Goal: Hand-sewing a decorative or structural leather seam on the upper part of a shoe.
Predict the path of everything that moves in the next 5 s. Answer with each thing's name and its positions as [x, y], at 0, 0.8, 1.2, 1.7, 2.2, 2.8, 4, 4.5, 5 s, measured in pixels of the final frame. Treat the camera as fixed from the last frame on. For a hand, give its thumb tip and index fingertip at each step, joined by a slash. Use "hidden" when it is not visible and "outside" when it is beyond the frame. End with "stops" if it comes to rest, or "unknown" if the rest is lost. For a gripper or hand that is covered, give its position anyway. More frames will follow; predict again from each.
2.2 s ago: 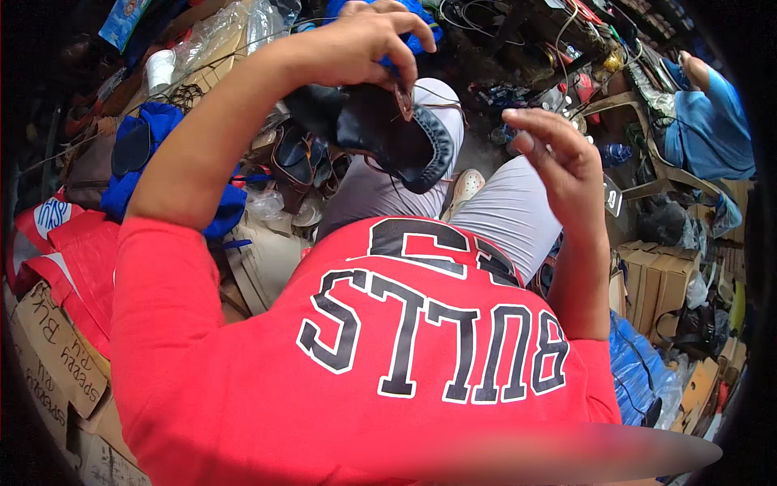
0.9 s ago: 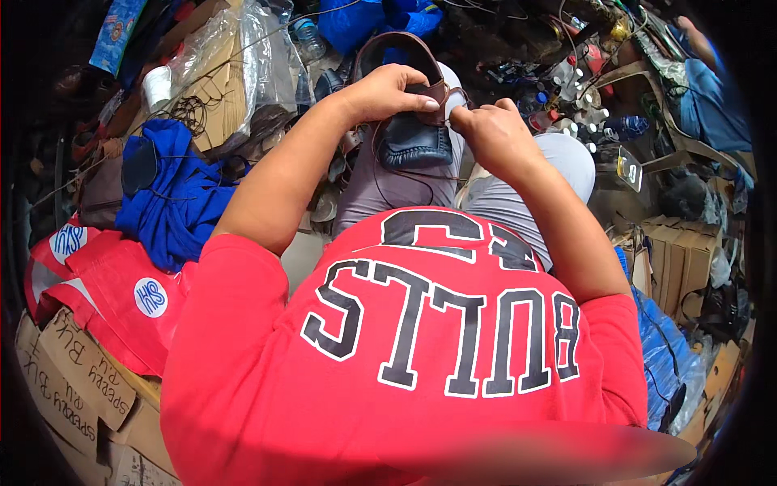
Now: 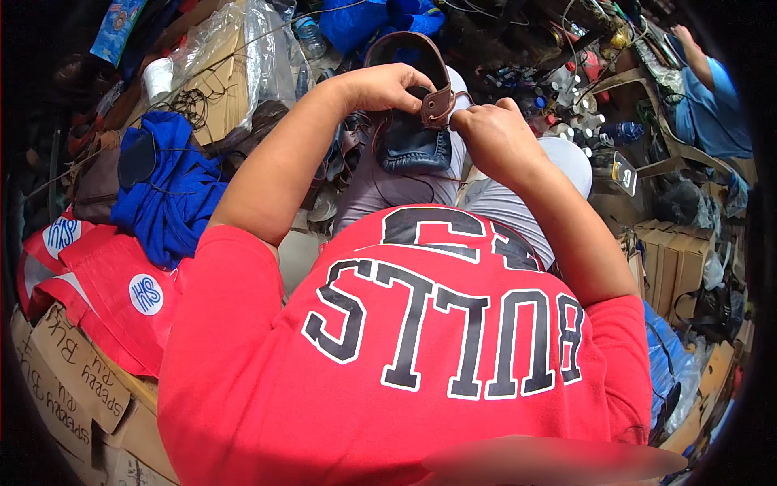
navy and brown leather shoe upper: [412, 114] [382, 111] [387, 114] [388, 109] [406, 96] [402, 95] [427, 101] stops
sewing needle with dark thread: [449, 119] [563, 161] hidden hidden hidden hidden hidden hidden [458, 120]
left hand: [422, 118]/[437, 109] [394, 106]/[403, 106] [409, 118]/[410, 112] [402, 113]/[409, 102] [425, 100]/[432, 87] [425, 89]/[430, 74] [426, 108]/[427, 73] [427, 114]/[419, 102] [427, 113]/[410, 99]
right hand: [473, 133]/[458, 129] [567, 168]/[562, 163] [604, 108]/[583, 103] [604, 260]/[601, 262] [476, 82]/[478, 81] [558, 127]/[556, 122] [616, 203]/[616, 203] [683, 200]/[687, 191] [479, 135]/[471, 122]

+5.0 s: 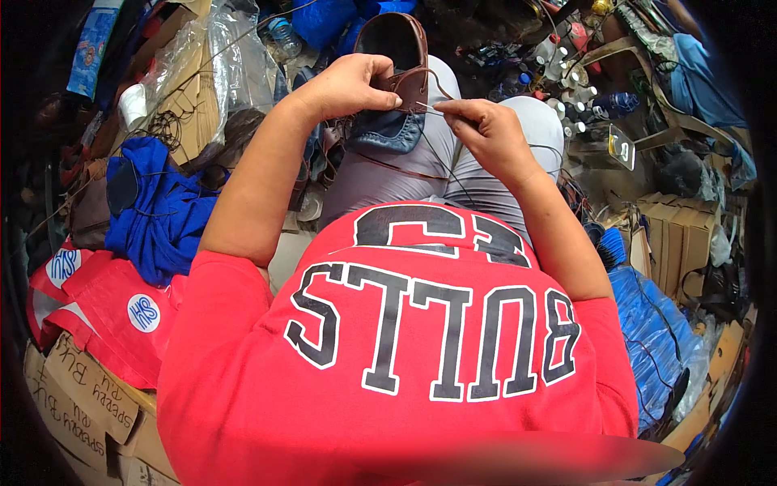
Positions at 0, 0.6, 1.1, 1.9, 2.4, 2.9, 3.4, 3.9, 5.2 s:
navy and brown leather shoe upper: [390, 92] [392, 101] [405, 103] [413, 109] [416, 111] [409, 106] [406, 95] [400, 87] [388, 94]
sewing needle with dark thread: [427, 107] [430, 109] [446, 109] [453, 111] [455, 110] [453, 110] [448, 109] hidden hidden
left hand: [395, 103]/[375, 91] [400, 100]/[409, 92] [418, 101]/[446, 94] [431, 103]/[451, 97] [434, 104]/[454, 97] [428, 101]/[448, 88] [416, 122]/[420, 97] [401, 105]/[407, 99] unknown
right hand: [452, 120]/[442, 107] [449, 122]/[440, 111] [460, 127]/[448, 118] [464, 122]/[457, 118] [467, 125]/[455, 116] [463, 128]/[458, 119] [462, 116]/[463, 116] [422, 123]/[439, 64] [422, 123]/[412, 65]

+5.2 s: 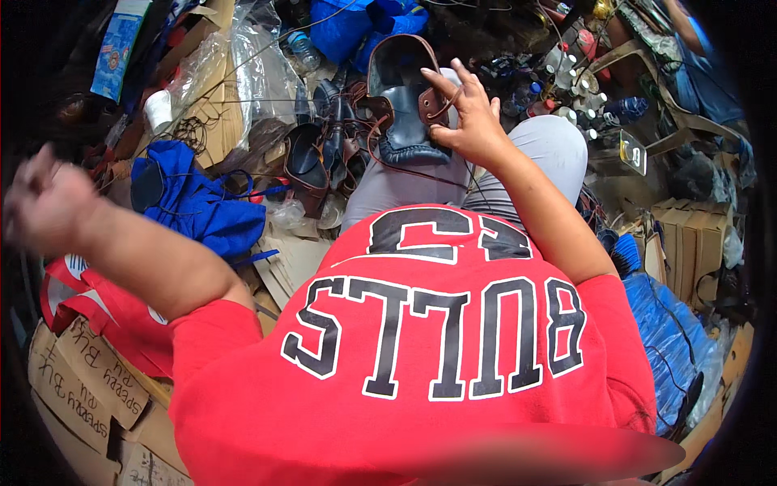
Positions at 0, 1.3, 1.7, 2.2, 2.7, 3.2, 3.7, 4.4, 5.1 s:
navy and brown leather shoe upper: [407, 103] [418, 105] [417, 104] [410, 102] [405, 101] [402, 106] [399, 108] [413, 119] [425, 122]
sewing needle with dark thread: hidden hidden hidden [456, 100] [574, 90] [514, 101] [440, 121] [454, 123] [467, 125]
right hand: [438, 131]/[428, 77] [475, 148]/[472, 115] [497, 111]/[489, 99] [461, 100]/[459, 96] [618, 89]/[608, 88] [551, 122]/[544, 110] [457, 127]/[450, 119] [463, 133]/[455, 127] [475, 133]/[466, 128]

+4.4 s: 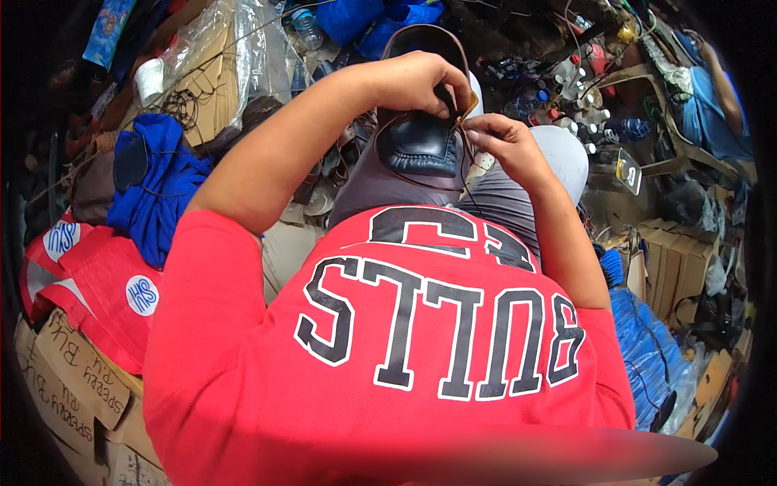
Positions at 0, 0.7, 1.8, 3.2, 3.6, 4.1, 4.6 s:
navy and brown leather shoe upper: [421, 115] [432, 119] [427, 100] [416, 104] [417, 110] [426, 113] [413, 109]
left hand: [443, 119]/[462, 107] [455, 121]/[474, 110] [436, 125]/[442, 110] unknown
right hand: [470, 135]/[462, 128] [482, 137]/[473, 130] [464, 128]/[466, 116] [432, 133]/[424, 80] [450, 191]/[456, 165] [570, 179]/[574, 170] [557, 167]/[559, 163]

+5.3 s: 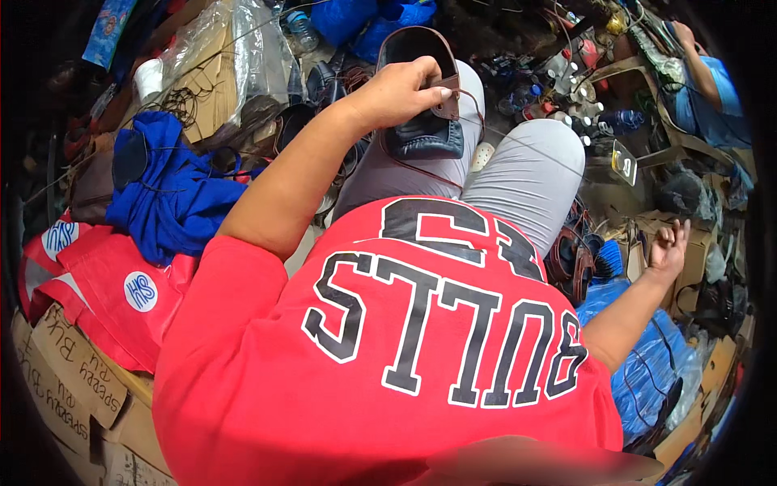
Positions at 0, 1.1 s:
left hand: [438, 93]/[424, 88] [417, 114]/[449, 104]
right hand: [672, 212]/[677, 200] [462, 125]/[455, 118]

